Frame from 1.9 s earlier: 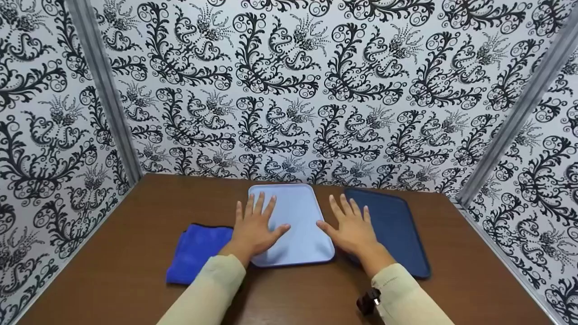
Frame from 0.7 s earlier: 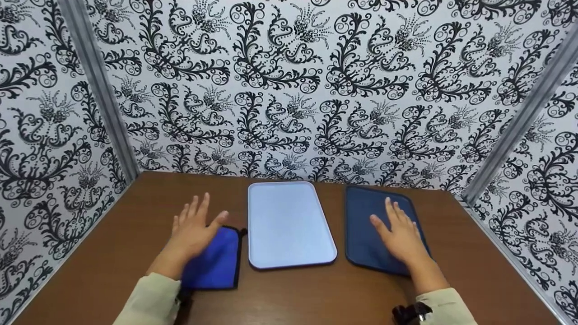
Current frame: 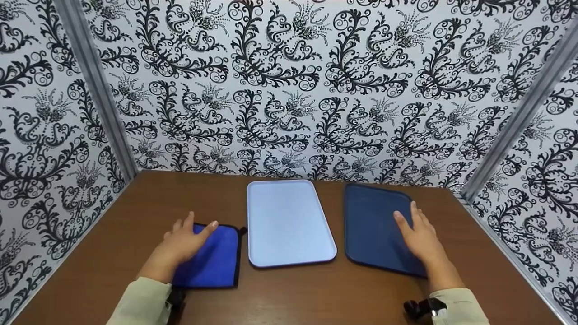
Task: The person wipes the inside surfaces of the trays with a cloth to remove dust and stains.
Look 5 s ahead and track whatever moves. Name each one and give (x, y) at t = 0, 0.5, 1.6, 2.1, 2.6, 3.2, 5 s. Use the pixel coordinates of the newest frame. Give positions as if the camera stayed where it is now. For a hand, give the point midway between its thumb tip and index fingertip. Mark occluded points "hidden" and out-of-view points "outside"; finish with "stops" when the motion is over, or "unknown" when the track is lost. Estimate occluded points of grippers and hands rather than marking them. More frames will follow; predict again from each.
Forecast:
left hand: (206, 219) (199, 228) (178, 251) (178, 252) (179, 252) (183, 244) (203, 237)
right hand: (407, 210) (419, 216) (426, 242) (426, 242) (426, 240) (419, 240) unknown

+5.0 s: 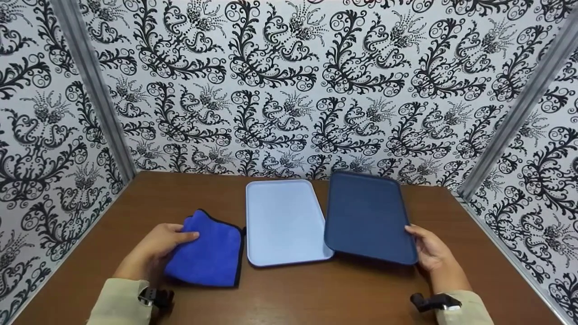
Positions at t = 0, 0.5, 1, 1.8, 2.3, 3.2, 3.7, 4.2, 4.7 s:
blue cloth with black trim: (208, 250) (217, 234) (252, 220) (299, 215) (319, 213) (320, 217) (323, 218) (329, 220) (343, 226)
left hand: (202, 237) (215, 216) (250, 205) (305, 207) (322, 230) (331, 236) (335, 236) (346, 239) (360, 246)

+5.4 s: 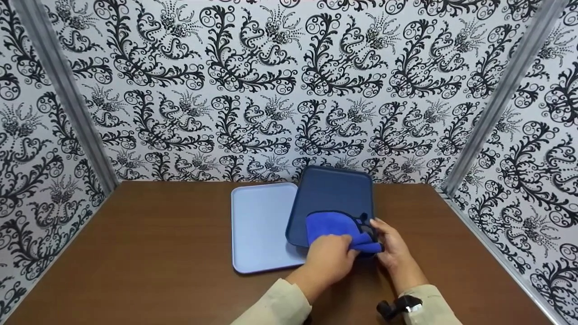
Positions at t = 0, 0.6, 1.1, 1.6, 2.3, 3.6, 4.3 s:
blue cloth with black trim: (340, 232) (345, 236) (341, 237) (329, 230) (313, 221) (305, 208) (319, 211)
left hand: (356, 253) (354, 261) (345, 261) (328, 249) (317, 247) (306, 223) (324, 223)

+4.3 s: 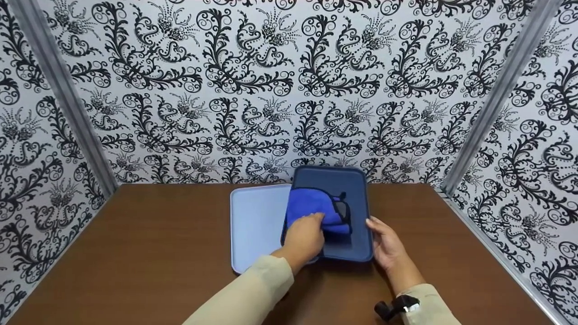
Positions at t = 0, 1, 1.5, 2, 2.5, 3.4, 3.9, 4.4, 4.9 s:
blue cloth with black trim: (317, 211) (339, 222) (337, 223) (323, 216) (310, 207) (297, 199) (300, 201) (314, 204) (328, 208)
left hand: (323, 224) (344, 238) (342, 241) (326, 242) (315, 221) (302, 212) (303, 214) (318, 217) (331, 220)

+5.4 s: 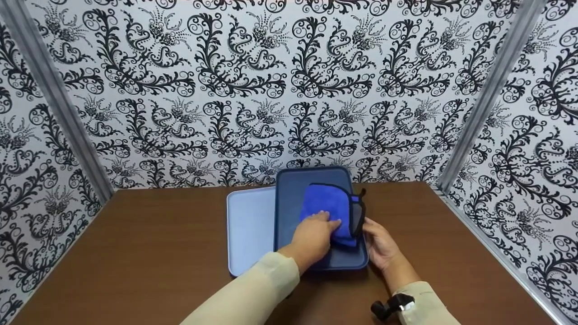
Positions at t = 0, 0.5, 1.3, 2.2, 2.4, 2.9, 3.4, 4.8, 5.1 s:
blue cloth with black trim: (331, 213) (321, 207) (300, 194) (288, 191) (289, 191) (304, 190) (321, 193) (317, 190) (312, 189)
dark blue tray: (318, 218) (317, 219) (317, 221) (314, 224) (313, 225) (313, 227) (312, 228) (307, 240) (307, 241)
left hand: (335, 228) (323, 221) (303, 208) (288, 204) (291, 205) (309, 204) (322, 207) (314, 202) (310, 198)
right hand: (356, 223) (356, 223) (355, 223) (353, 224) (353, 224) (352, 226) (351, 226) (347, 231) (347, 231)

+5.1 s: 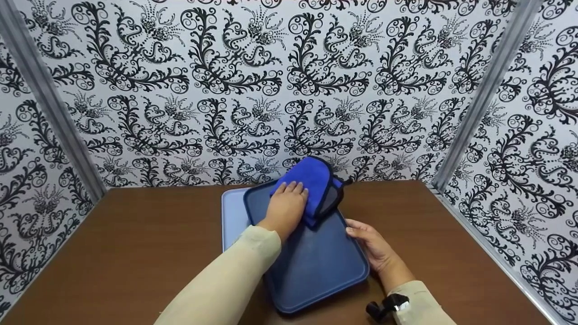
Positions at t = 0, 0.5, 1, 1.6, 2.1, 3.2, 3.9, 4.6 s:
blue cloth with black trim: (308, 188) (304, 189) (313, 192) (322, 200) (307, 196) (293, 194) (300, 195) (317, 203)
left hand: (306, 197) (300, 198) (310, 206) (318, 213) (302, 209) (290, 210) (305, 214) (319, 221)

